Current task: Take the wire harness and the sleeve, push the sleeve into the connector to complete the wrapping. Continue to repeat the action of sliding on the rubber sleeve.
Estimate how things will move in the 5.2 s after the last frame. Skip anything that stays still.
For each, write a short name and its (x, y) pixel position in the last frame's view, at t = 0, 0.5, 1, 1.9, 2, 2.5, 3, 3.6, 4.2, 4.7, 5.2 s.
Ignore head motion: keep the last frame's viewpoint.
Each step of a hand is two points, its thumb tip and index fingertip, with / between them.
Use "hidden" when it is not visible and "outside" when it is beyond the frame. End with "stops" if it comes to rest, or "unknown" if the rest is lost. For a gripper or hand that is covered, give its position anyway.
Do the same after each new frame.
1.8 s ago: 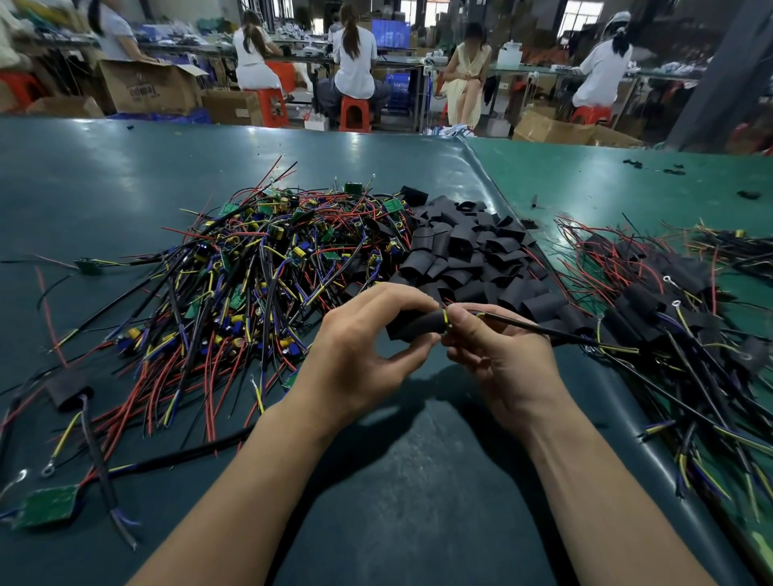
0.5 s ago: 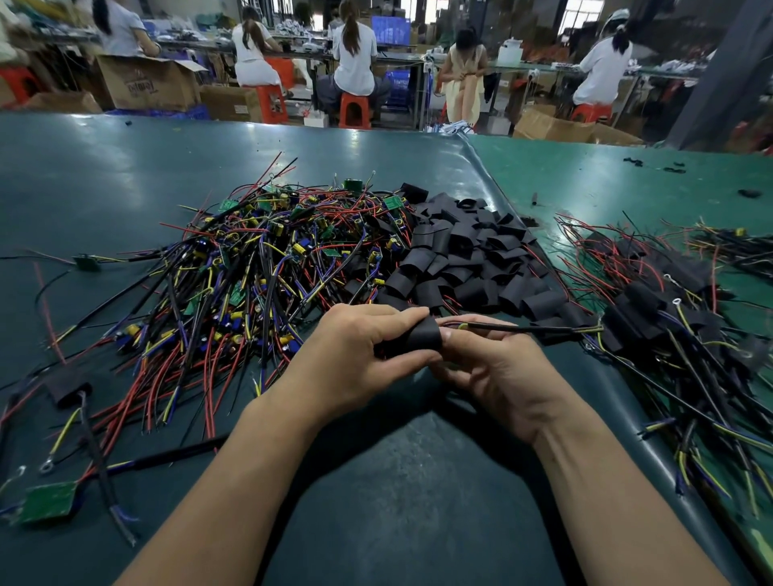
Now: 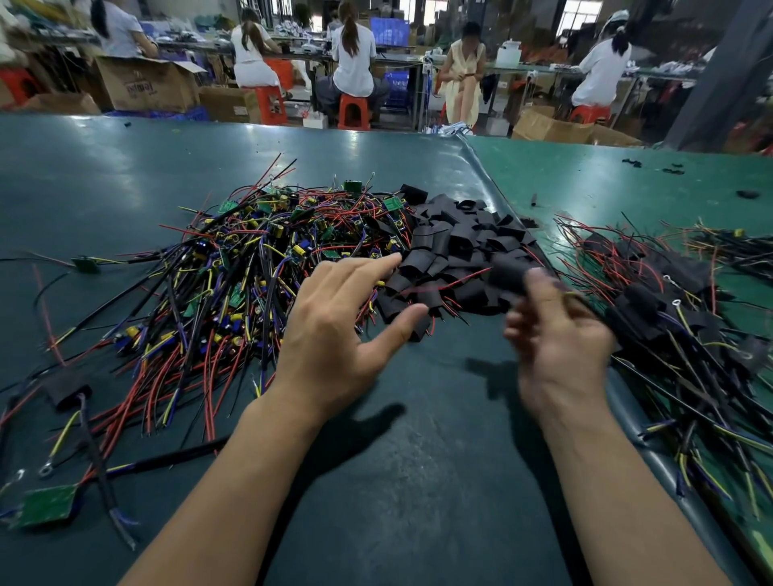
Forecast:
wire harness with small circuit board: hidden hidden hidden (517, 301) (529, 294) (528, 296) (520, 288) (496, 289) (503, 295) (513, 296) (512, 299)
black rubber sleeve: hidden hidden hidden hidden hidden hidden (408, 358) (373, 365) (388, 352) (394, 305) (376, 301)
black rubber sleeve: hidden hidden hidden hidden hidden (417, 351) (395, 417) stops
left hand: (419, 304)/(392, 254) (374, 315)/(358, 302) (321, 293)/(307, 293) (451, 357)/(424, 312) (445, 350)/(422, 326) (403, 329)/(400, 324) (384, 358)/(444, 330) (352, 367)/(408, 346) (394, 351)/(403, 320) (403, 314)/(401, 293) (391, 308)/(388, 281)
right hand: (525, 274)/(530, 289) (635, 301)/(606, 299) (536, 298)/(528, 283) (549, 283)/(527, 280) (555, 282)/(529, 279) (531, 274)/(546, 292) (528, 286)/(526, 279) (495, 297)/(506, 281) (500, 297)/(509, 281) (507, 294)/(520, 280) (508, 295)/(522, 283)

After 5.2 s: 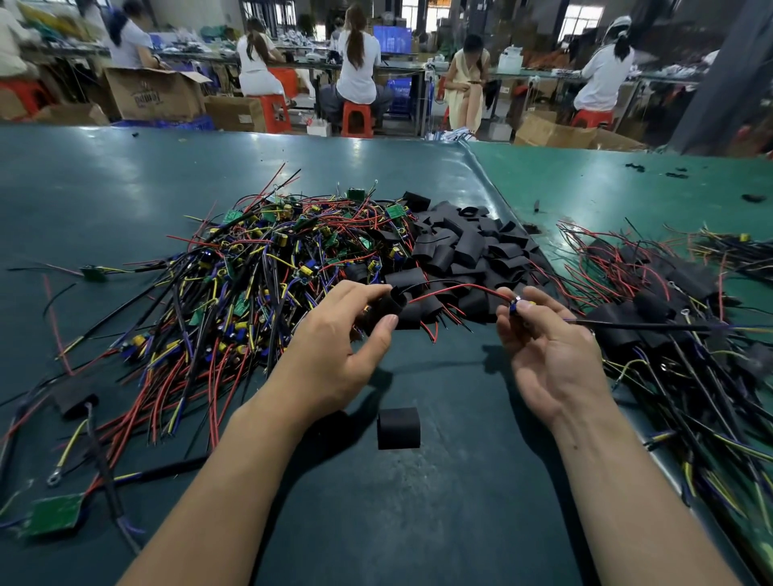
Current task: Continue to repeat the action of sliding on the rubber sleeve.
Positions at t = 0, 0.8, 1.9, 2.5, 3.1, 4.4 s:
wire harness with small circuit board: (515, 307) (511, 308) (449, 309) (446, 316) (449, 321) (450, 324)
black rubber sleeve: (379, 311) (382, 315) (399, 329) (413, 318) (424, 325) (427, 327)
left hand: (394, 317)/(391, 290) (396, 326)/(394, 293) (414, 341)/(409, 307) (416, 334)/(412, 302) (423, 336)/(423, 308) (437, 343)/(439, 294)
right hand: (511, 304)/(524, 291) (508, 305)/(520, 296) (459, 319)/(451, 298) (460, 328)/(455, 311) (457, 329)/(454, 323) (470, 297)/(429, 307)

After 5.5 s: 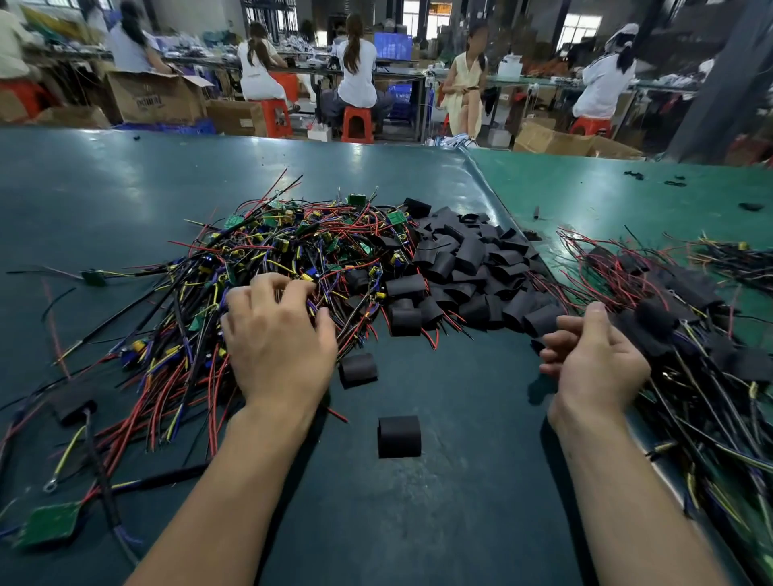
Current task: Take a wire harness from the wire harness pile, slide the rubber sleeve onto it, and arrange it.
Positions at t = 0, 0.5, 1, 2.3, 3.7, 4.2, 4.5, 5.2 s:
wire harness with small circuit board: hidden (319, 315) (479, 341) (493, 344) (514, 310) (509, 312) (511, 312) (492, 318)
black rubber sleeve: (358, 370) (358, 370) hidden (375, 334) (385, 316) (383, 309) (383, 313) (392, 319)
left hand: (321, 309)/(305, 288) (317, 317)/(306, 314) (469, 361)/(459, 355) (389, 345)/(382, 305) (387, 326)/(394, 296) (386, 320)/(390, 289) (385, 323)/(390, 292) (395, 335)/(397, 303)
right hand: (599, 304)/(561, 324) (532, 298)/(507, 331) (445, 337)/(477, 265) (494, 305)/(480, 334) (511, 305)/(521, 297) (505, 307)/(515, 298) (506, 307)/(518, 299) (482, 310)/(477, 302)

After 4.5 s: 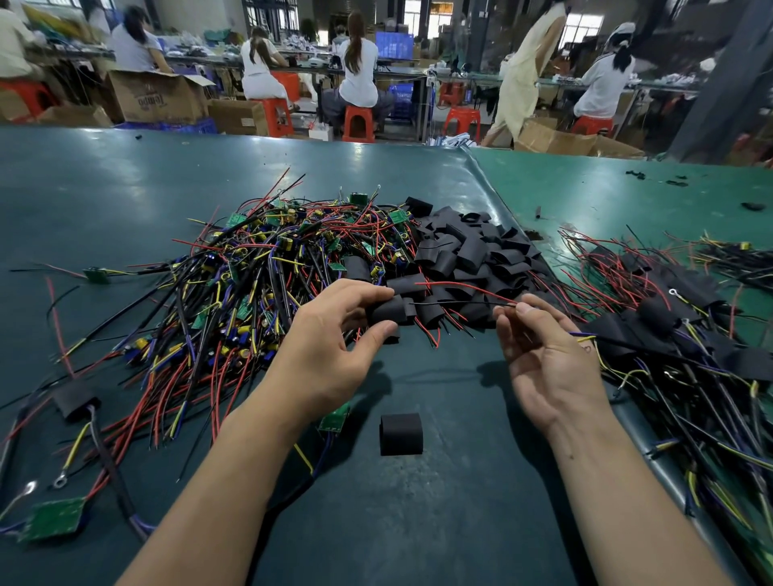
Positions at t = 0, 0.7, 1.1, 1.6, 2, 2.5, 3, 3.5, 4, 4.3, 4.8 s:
wire harness with small circuit board: (515, 311) (495, 316) (451, 328) (446, 330) (453, 330) (453, 330) (451, 328) (462, 313) (434, 318) stops
black rubber sleeve: (386, 312) (395, 317) (407, 335) (417, 336) (424, 336) (433, 334) (434, 332) (439, 309) (417, 316) stops
left hand: (389, 322)/(394, 291) (399, 334)/(401, 301) (413, 348)/(421, 315) (421, 349)/(429, 317) (424, 349)/(435, 319) (426, 346)/(430, 336) (436, 345)/(430, 336) (401, 303)/(399, 299) (404, 305)/(408, 296) (413, 307)/(419, 304) (406, 300)/(416, 303)
right hand: (509, 306)/(522, 298) (485, 309)/(481, 300) (457, 320)/(459, 317) (459, 325)/(457, 320) (463, 323)/(459, 321) (455, 324)/(457, 326) (449, 319)/(456, 330) (475, 310)/(478, 311) (438, 327)/(447, 318) (436, 325)/(446, 317) (447, 316)/(445, 304)

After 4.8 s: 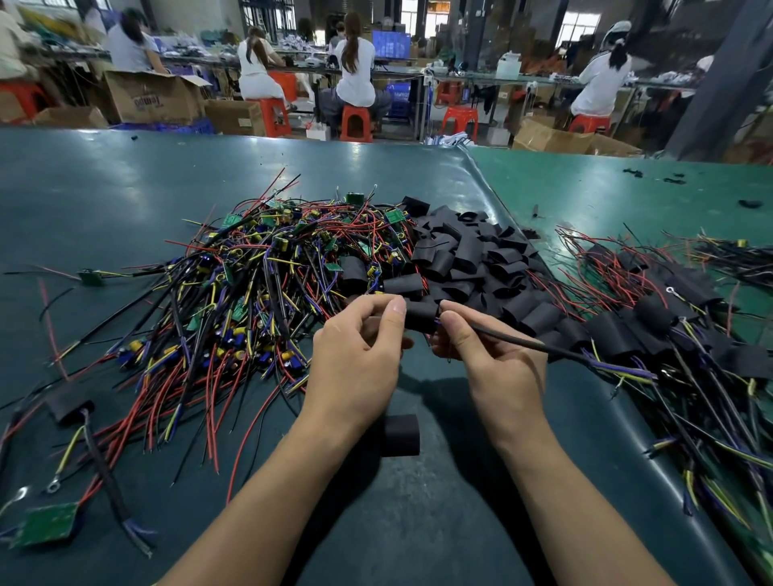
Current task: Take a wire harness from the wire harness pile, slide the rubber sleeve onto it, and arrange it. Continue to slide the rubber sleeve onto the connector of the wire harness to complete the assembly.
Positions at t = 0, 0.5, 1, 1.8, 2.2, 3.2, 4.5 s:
black rubber sleeve: (400, 435) (400, 435) (400, 435) (400, 435) (400, 435) (391, 412) (374, 329)
wire harness with small circuit board: (432, 318) (503, 300) hidden hidden hidden hidden hidden
black rubber sleeve: (419, 317) (496, 298) hidden hidden hidden hidden hidden
wire harness with small circuit board: hidden hidden hidden hidden (416, 235) (520, 304) (514, 301)
left hand: (402, 301)/(412, 303) (402, 300)/(408, 311) (339, 317)/(319, 304) (324, 302)/(314, 308) (381, 289)/(377, 277) (417, 434)/(423, 396) (396, 342)/(378, 291)
right hand: (444, 316)/(441, 304) (509, 292)/(506, 312) (571, 302)/(540, 304) (509, 316)/(496, 307) (450, 320)/(496, 259) (534, 291)/(528, 298) (514, 299)/(523, 288)

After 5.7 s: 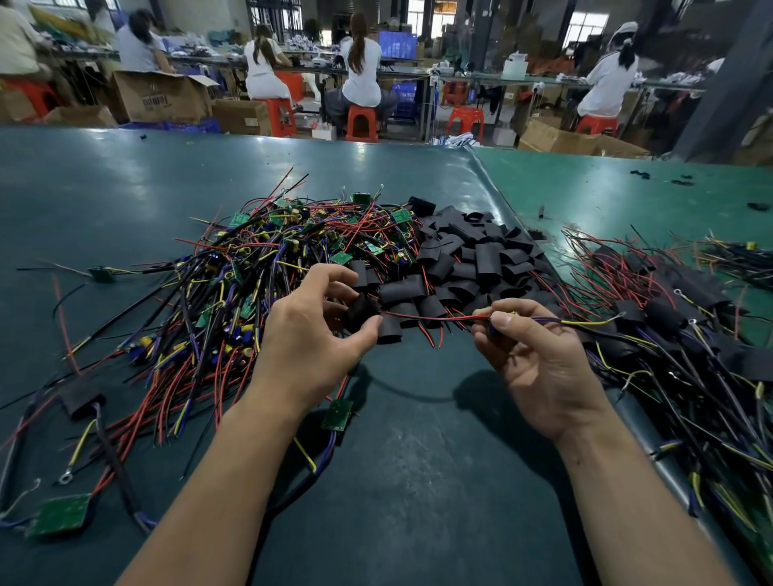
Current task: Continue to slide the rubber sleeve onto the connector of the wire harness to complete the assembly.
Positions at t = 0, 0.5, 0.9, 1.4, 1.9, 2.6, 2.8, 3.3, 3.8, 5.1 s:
black rubber sleeve: (360, 312) (396, 345) (422, 336) (423, 329) (418, 326) (417, 325) (418, 319) (428, 322) (439, 333) (493, 300)
wire harness with small circuit board: (495, 321) (463, 331) (463, 333) (457, 320) (449, 320) (446, 326) (447, 323) (448, 324) (457, 327) (501, 300)
left hand: (383, 318)/(358, 279) (412, 358)/(413, 317) (437, 349)/(435, 309) (437, 342)/(431, 301) (425, 335)/(430, 317) (433, 337)/(420, 304) (429, 338)/(417, 299) (436, 353)/(430, 298) (439, 357)/(431, 320) (432, 334)/(414, 293)
right hand: (494, 323)/(496, 311) (466, 315)/(457, 311) (470, 309)/(467, 309) (474, 314)/(455, 307) (466, 313)/(451, 312) (459, 321)/(444, 319) (458, 319)/(444, 318) (456, 326)/(454, 325) (461, 318)/(463, 332) (495, 297)/(501, 298)

